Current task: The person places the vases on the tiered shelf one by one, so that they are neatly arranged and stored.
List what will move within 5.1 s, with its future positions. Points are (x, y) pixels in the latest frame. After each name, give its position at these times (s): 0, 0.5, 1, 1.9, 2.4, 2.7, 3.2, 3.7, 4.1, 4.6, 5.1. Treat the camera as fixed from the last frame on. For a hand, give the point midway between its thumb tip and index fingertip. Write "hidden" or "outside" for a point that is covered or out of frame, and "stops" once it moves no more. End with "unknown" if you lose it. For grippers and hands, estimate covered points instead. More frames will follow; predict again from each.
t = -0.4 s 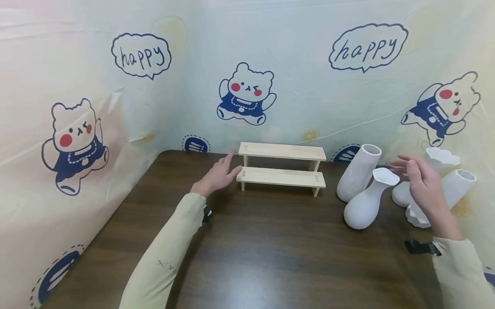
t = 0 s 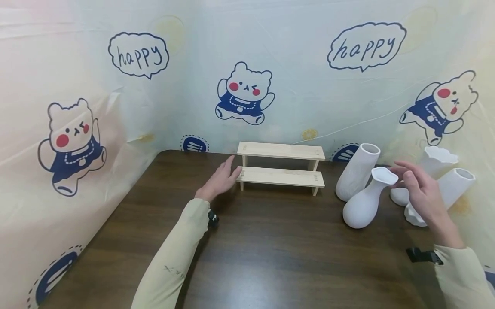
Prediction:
white bulb vase with flared rim: (367, 201) (367, 201) (367, 201) (366, 201) (366, 202) (365, 201) (365, 200) (360, 194) (352, 188) (343, 180) (335, 173)
right hand: (393, 167) (384, 172) (377, 176) (362, 188) (361, 187) (361, 186) (361, 185) (356, 176) (348, 167) (339, 158) (332, 149)

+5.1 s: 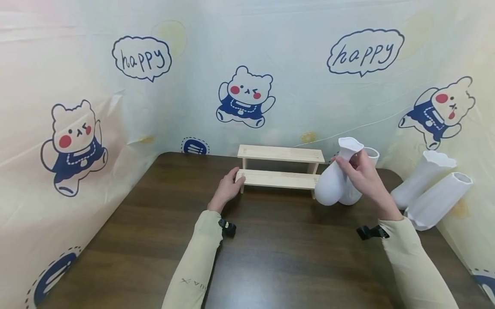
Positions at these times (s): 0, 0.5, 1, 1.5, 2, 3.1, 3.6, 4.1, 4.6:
white bulb vase with flared rim: (335, 176) (326, 171) (322, 165) (318, 162) (311, 160) (288, 160) (278, 159) (268, 159) (266, 159)
right hand: (332, 153) (323, 145) (318, 139) (313, 136) (306, 135) (281, 135) (270, 134) (259, 134) (257, 134)

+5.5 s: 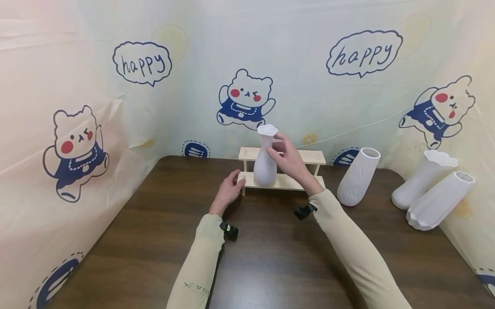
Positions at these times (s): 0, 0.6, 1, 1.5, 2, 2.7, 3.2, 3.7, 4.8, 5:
right hand: (263, 141) (280, 145) (287, 151) (303, 155) (322, 157) (343, 155) (359, 152) (372, 148) (369, 152) (367, 153)

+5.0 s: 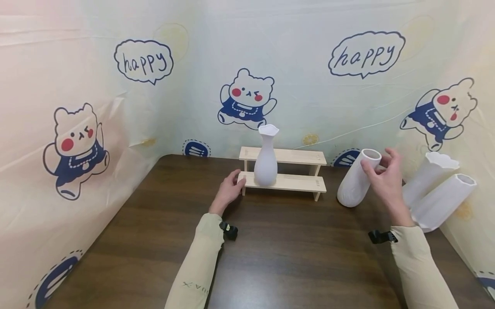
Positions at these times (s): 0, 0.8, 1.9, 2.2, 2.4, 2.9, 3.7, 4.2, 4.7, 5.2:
white tapered embossed vase: (358, 178) (358, 178) (359, 177) (360, 178) (361, 178) (357, 178) (339, 161) (324, 156) (311, 154) (302, 155)
right hand: (368, 155) (360, 161) (360, 160) (362, 159) (363, 159) (360, 157) (342, 137) (325, 134) (309, 132) (299, 132)

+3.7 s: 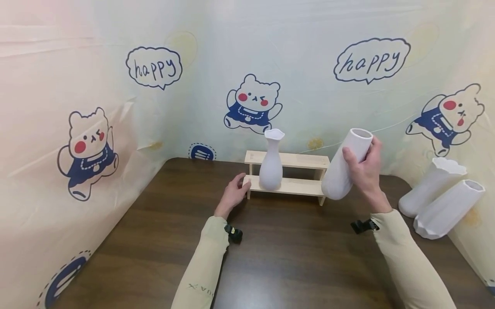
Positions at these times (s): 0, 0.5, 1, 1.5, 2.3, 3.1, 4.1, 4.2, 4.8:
white tapered embossed vase: (345, 165) (330, 160) (316, 158) (307, 159) stops
right hand: (348, 141) (331, 138) (315, 136) (305, 137) (301, 140) (301, 142) (329, 145) (334, 146) (362, 155)

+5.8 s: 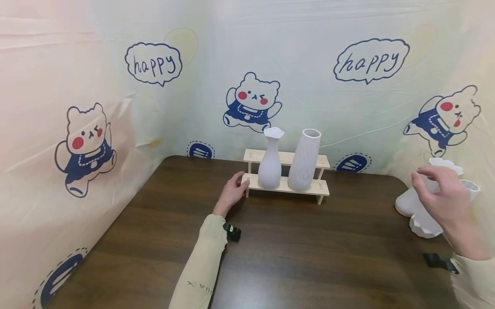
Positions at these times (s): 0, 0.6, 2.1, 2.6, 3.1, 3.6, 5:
white faceted narrow-mouth vase: (433, 217) (433, 217) (433, 217) (437, 209) (435, 209) (434, 212) (417, 211)
right hand: (411, 172) (446, 175) (461, 184) (459, 186) (448, 188) (440, 188) (416, 187)

